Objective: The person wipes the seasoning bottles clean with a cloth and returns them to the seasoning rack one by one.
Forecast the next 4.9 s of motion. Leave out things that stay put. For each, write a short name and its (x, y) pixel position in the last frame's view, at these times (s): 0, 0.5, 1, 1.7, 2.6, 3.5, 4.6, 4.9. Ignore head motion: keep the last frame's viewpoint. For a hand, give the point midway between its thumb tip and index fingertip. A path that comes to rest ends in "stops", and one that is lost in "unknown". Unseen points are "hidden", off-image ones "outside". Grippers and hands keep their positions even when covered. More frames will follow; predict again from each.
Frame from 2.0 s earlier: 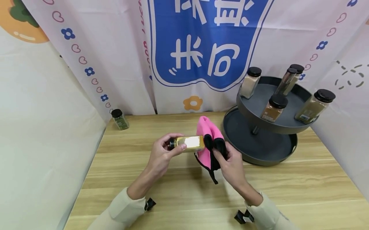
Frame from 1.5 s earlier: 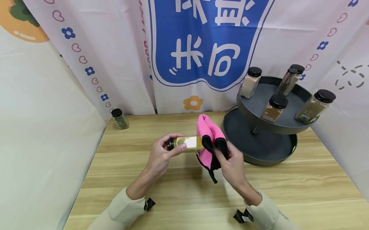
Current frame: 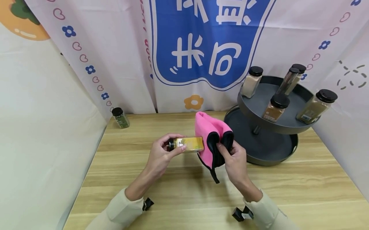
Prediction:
yellow seasoning bottle with black cap: (187, 144) (181, 149) (182, 161) (183, 167) (184, 171) (184, 170) stops
pink cloth with black trim: (213, 139) (214, 134) (215, 120) (198, 119) (191, 118) (191, 122) (191, 118) (191, 118)
left hand: (180, 143) (178, 148) (179, 160) (180, 166) (181, 171) (184, 167) (183, 171) (183, 170)
right hand: (211, 144) (214, 136) (213, 120) (200, 114) (180, 127) (189, 132) (222, 144) (225, 148)

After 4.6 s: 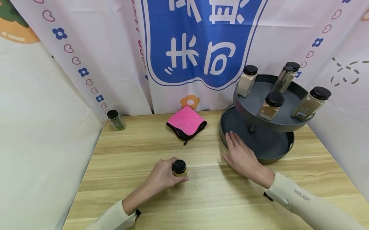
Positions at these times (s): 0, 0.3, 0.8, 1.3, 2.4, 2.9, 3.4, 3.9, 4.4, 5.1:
yellow seasoning bottle with black cap: (180, 170) (180, 169) (187, 150) (204, 124) (231, 121) (231, 123) (231, 124) (230, 125) stops
left hand: (180, 172) (180, 171) (187, 155) (202, 128) (228, 123) (228, 125) (228, 127) (227, 126) (230, 124) (229, 123)
right hand: (219, 144) (221, 147) (224, 151) (225, 152) stops

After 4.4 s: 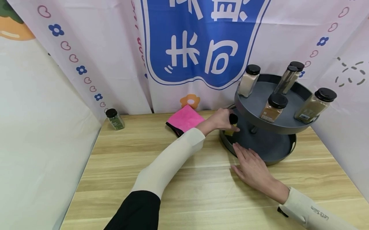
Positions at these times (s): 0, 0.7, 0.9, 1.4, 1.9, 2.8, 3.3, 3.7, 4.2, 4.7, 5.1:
left hand: (231, 124) (230, 123) (229, 123) (229, 124) (228, 124) (207, 113) (165, 105) (130, 99) (108, 106) (107, 114) (113, 116)
right hand: (227, 155) (227, 155) (227, 155) (227, 155) (227, 156) (219, 154) (202, 147) (191, 140) (181, 136) stops

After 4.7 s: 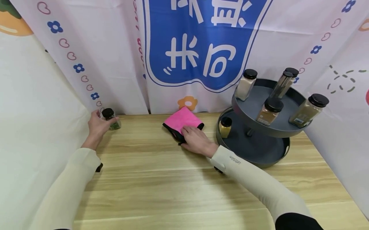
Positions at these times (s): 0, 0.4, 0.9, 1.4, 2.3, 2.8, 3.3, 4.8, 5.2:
pink cloth with black trim: (183, 122) (183, 122) (183, 121) (184, 122) (183, 120) (180, 120) (183, 120) (199, 149) (202, 149)
green herb bottle with black cap: (111, 119) (111, 118) (112, 118) (123, 120) (154, 143) (170, 165) (175, 176) (178, 183) (178, 184)
left hand: (103, 114) (110, 116) (112, 118) (123, 122) (156, 146) (172, 168) (178, 181) (180, 186) (180, 187)
right hand: (176, 137) (177, 138) (177, 137) (179, 137) (178, 134) (181, 131) (187, 127) (207, 142) (210, 140)

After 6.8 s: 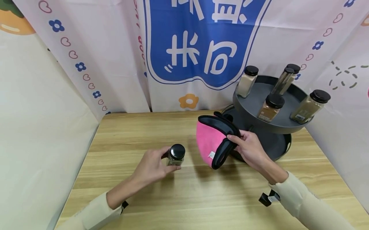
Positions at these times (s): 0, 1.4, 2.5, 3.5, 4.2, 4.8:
pink cloth with black trim: (216, 139) (207, 141) (205, 140) (204, 141) (203, 138) (209, 140)
green herb bottle with black cap: (176, 155) (185, 148) (189, 149) stops
left hand: (175, 160) (176, 154) (180, 156) (181, 157) (182, 156) (186, 154)
right hand: (221, 136) (211, 141) (206, 145) (206, 145) (205, 144) (213, 141)

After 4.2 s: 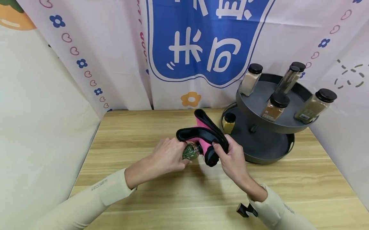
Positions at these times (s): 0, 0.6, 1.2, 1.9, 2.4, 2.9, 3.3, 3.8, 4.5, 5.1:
pink cloth with black trim: (205, 137) (211, 139) (213, 138) (212, 138) (212, 139) (210, 140) (211, 140) (203, 144) (202, 146) (203, 143)
green herb bottle with black cap: (192, 151) (192, 148) (188, 156) (183, 164) (183, 166) (181, 166) (181, 166) (185, 157) (188, 146) (190, 149)
left hand: (184, 155) (188, 153) (184, 162) (181, 168) (180, 170) (181, 169) (181, 169) (184, 161) (187, 150) (188, 152)
right hand: (208, 143) (215, 140) (218, 137) (217, 138) (217, 139) (215, 139) (216, 139) (208, 145) (202, 147) (203, 147)

